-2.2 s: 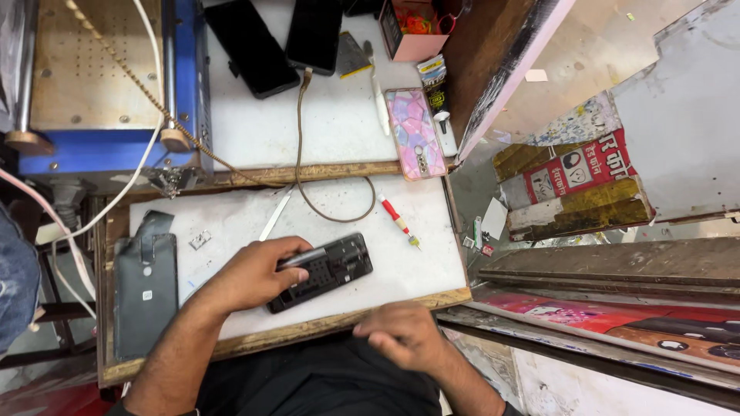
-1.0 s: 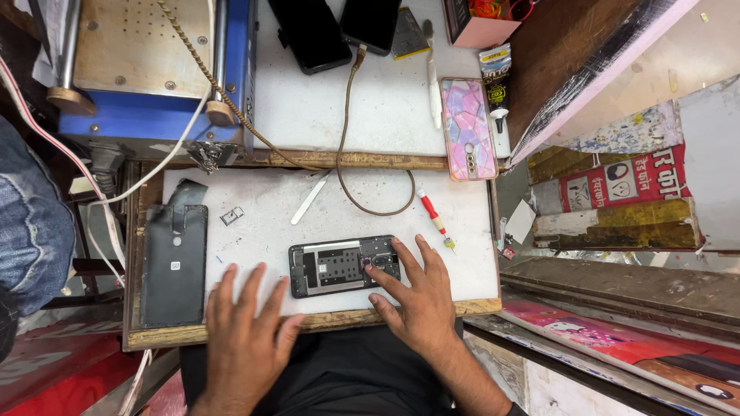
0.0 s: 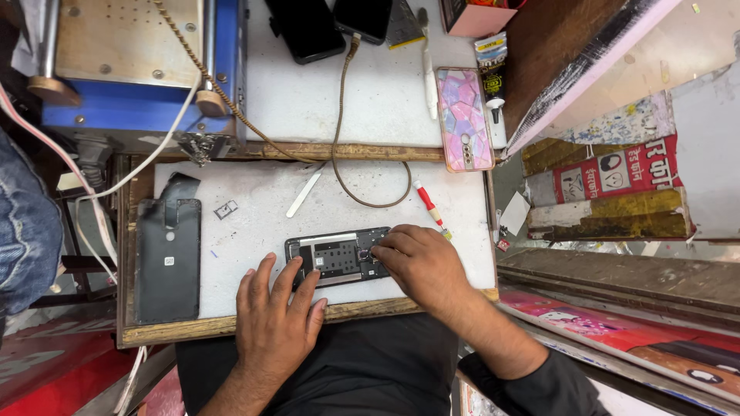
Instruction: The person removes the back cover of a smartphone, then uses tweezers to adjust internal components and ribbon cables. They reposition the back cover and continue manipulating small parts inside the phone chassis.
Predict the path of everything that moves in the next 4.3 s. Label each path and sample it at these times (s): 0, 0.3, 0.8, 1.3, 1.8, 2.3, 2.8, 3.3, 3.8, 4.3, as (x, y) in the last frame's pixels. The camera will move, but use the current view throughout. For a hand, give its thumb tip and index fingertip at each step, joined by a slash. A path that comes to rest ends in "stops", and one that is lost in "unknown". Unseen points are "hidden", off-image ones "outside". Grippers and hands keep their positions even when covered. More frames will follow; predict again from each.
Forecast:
metal tweezers: (304, 193) (304, 193) (304, 193) (304, 193) (304, 193) (300, 192) (316, 229) (331, 266) (349, 269) (350, 274)
left hand: (325, 304)/(313, 273) (324, 305)/(311, 275) (322, 304)/(311, 273) (321, 305)/(308, 274) (234, 266)/(226, 262) (289, 200)/(282, 200) (343, 306)/(340, 297) (350, 267)/(348, 262) (361, 266)/(361, 260) (361, 270)/(360, 263)
right hand: (383, 262)/(376, 248) (375, 261)/(378, 252) (391, 265)/(375, 249) (383, 276)/(377, 249) (377, 278)/(377, 246) (382, 278)/(385, 247) (381, 294)/(382, 279) (389, 271)/(389, 253) stops

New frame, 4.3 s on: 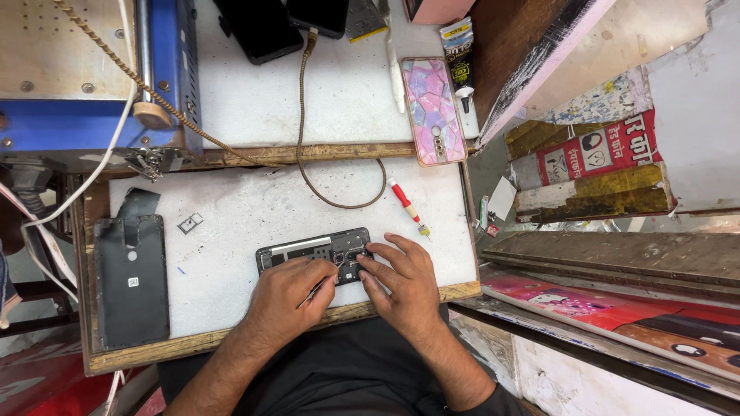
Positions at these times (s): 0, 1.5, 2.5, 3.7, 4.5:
metal tweezers: (321, 284) (305, 283) (315, 287) stops
right hand: (363, 276)/(361, 259) (348, 263)/(354, 252) (356, 262)/(355, 249) stops

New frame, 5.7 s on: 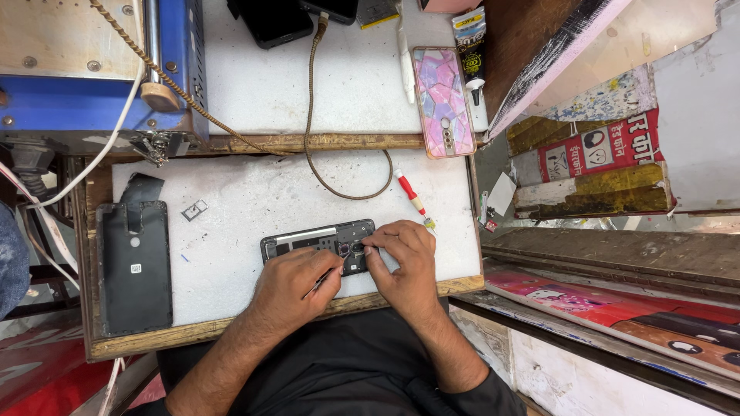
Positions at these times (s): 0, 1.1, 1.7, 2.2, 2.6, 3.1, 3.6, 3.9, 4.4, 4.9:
left hand: (336, 270)/(335, 265) (337, 271)/(336, 265) (340, 272)/(337, 266) (338, 272)/(337, 266) (334, 272)/(335, 267) (331, 267)/(332, 263) (339, 274)/(336, 266) (339, 272)/(336, 266) (349, 269)/(346, 264) (351, 270)/(348, 264)
right hand: (368, 251)/(368, 240) (385, 244)/(379, 237) (376, 249)/(372, 240) (369, 255)/(362, 244) (368, 263)/(354, 248) (371, 271)/(356, 253) (378, 267)/(367, 255) (381, 261)/(371, 246) (389, 257)/(376, 237) (387, 255)/(380, 236)

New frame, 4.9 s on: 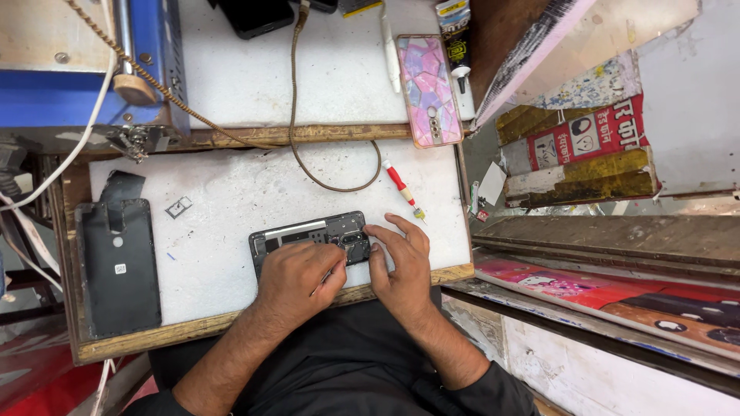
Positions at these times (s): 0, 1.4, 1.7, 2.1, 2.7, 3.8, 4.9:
metal tweezers: (326, 276) (300, 268) (310, 268) (320, 269) (301, 268) (320, 276) (320, 274)
left hand: (342, 264)/(339, 258) (325, 258)/(324, 252) (326, 259)/(326, 252) (330, 262)/(330, 256) (321, 253)/(319, 248) (333, 262)/(332, 255) (332, 261)/(331, 255)
right hand: (378, 247)/(370, 228) (376, 259)/(352, 247) (374, 261)/(342, 249) (382, 260)/(359, 245) (350, 268)/(343, 244) unknown

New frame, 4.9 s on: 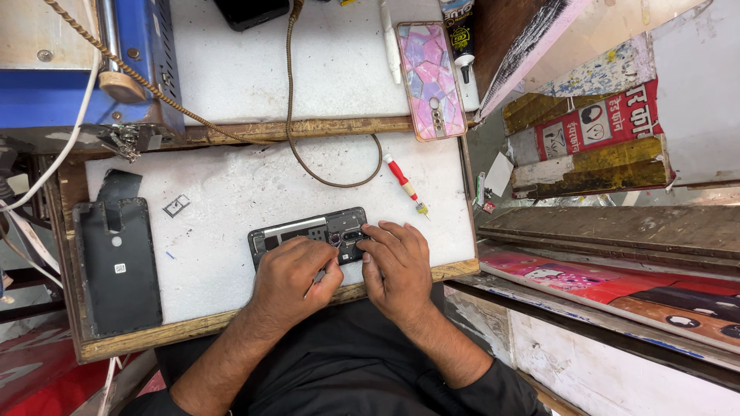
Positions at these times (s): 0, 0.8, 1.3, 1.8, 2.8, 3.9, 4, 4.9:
metal tweezers: (320, 274) (322, 275) (325, 277) (332, 276) (325, 275) (343, 275) (342, 274) (335, 274)
left hand: (332, 260)/(332, 255) (335, 261)/(334, 255) (341, 260)/(341, 254) (346, 263)/(345, 254) (340, 260)/(339, 253) (358, 260)/(360, 248) (358, 258)/(358, 248) (350, 259)/(349, 249)
right hand: (367, 254)/(362, 244) (372, 252)/(365, 242) (380, 250)/(366, 234) (382, 252)/(366, 233) (380, 253)/(357, 242) (393, 250)/(383, 224) stops

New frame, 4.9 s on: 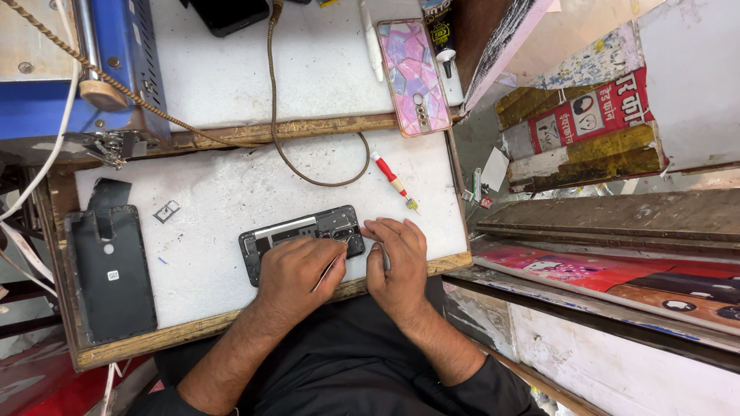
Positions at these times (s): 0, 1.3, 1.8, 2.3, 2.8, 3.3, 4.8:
metal tweezers: (327, 272) (295, 282) (301, 275) (300, 276) (301, 276) (301, 276) (321, 270)
left hand: (342, 256)/(341, 247) (318, 266)/(320, 258) (318, 264)/(318, 256) (317, 263)/(318, 255) (318, 264)/(318, 256) (317, 264)/(319, 256) (336, 259)/(333, 250)
right hand: (380, 247)/(369, 224) (341, 243)/(347, 213) (346, 244)/(347, 218) (351, 242)/(349, 222) (350, 243)/(351, 224) (343, 243)/(357, 228) (358, 267)/(351, 245)

